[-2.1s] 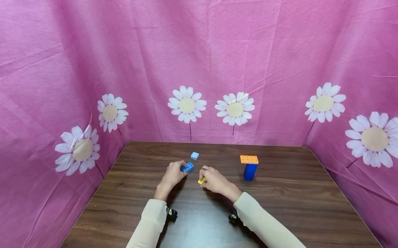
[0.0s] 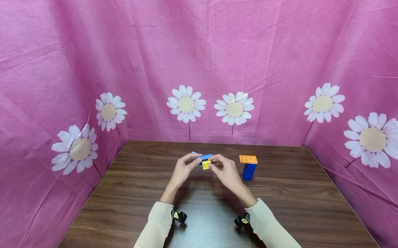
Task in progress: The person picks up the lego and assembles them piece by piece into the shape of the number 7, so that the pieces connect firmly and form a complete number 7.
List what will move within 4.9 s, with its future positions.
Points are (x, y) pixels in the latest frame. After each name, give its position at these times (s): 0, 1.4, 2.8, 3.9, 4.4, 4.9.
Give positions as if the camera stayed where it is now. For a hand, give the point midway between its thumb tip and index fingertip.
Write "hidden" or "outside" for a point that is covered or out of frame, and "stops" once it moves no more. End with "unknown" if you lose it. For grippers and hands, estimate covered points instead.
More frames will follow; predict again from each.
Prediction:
long sky-blue lego brick: (206, 158) (211, 158) (214, 161) stops
left hand: (205, 158) (210, 161) (213, 163) (216, 160) (220, 158) (222, 159)
right hand: (212, 164) (213, 159) (215, 163) (218, 161) (218, 161) (231, 157)

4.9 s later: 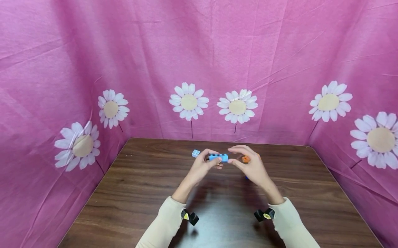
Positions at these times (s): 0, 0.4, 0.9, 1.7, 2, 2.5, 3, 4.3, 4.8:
long sky-blue lego brick: (218, 158) (219, 157) (226, 155) (231, 153) (227, 155) stops
dark blue lego column with orange plate: (247, 162) (247, 162) (252, 167) (239, 169) stops
left hand: (225, 158) (225, 158) (233, 155) (238, 154) stops
right hand: (234, 156) (251, 154) (255, 160) (242, 161) stops

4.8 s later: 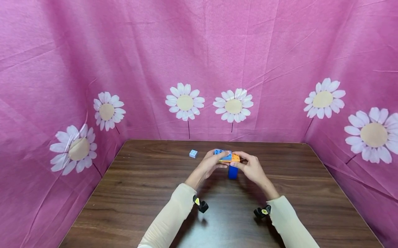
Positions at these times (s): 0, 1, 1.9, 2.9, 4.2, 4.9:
long sky-blue lego brick: (223, 154) (210, 156) stops
dark blue lego column with orange plate: (233, 167) (222, 169) stops
left hand: (233, 153) (208, 145) (198, 149) (197, 158) (197, 156) (196, 151)
right hand: (236, 159) (224, 163) stops

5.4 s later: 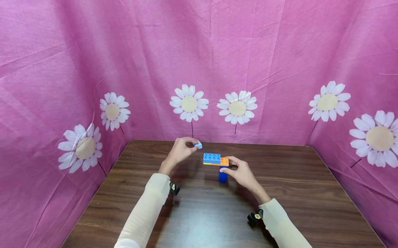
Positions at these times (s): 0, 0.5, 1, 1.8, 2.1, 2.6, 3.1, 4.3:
small pale-blue square lego brick: (198, 145) (202, 142) (211, 143) (223, 151) (221, 153) (220, 158) stops
left hand: (202, 146) (205, 144) (215, 146) (226, 155) (224, 158) (224, 162) stops

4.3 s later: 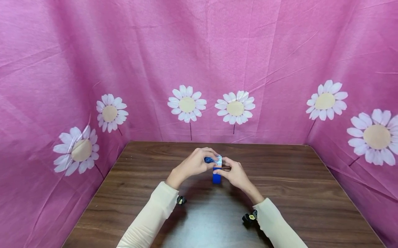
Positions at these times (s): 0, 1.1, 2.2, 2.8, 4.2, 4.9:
long sky-blue lego brick: (208, 160) (208, 160) (207, 158) (210, 151) (213, 153) (214, 154)
small yellow lego plate: hidden hidden (204, 164) (207, 155) (210, 157) (211, 158)
small pale-blue square lego brick: (218, 161) (218, 161) (219, 157) (221, 151) (223, 154) (224, 154)
dark blue lego column with orange plate: (217, 174) (217, 174) (219, 173) (220, 169) (225, 167) (225, 168)
left hand: (222, 164) (222, 164) (205, 159) (208, 153) (211, 158) (212, 158)
right hand: (218, 167) (218, 167) (223, 177) (226, 174) (230, 168) (230, 175)

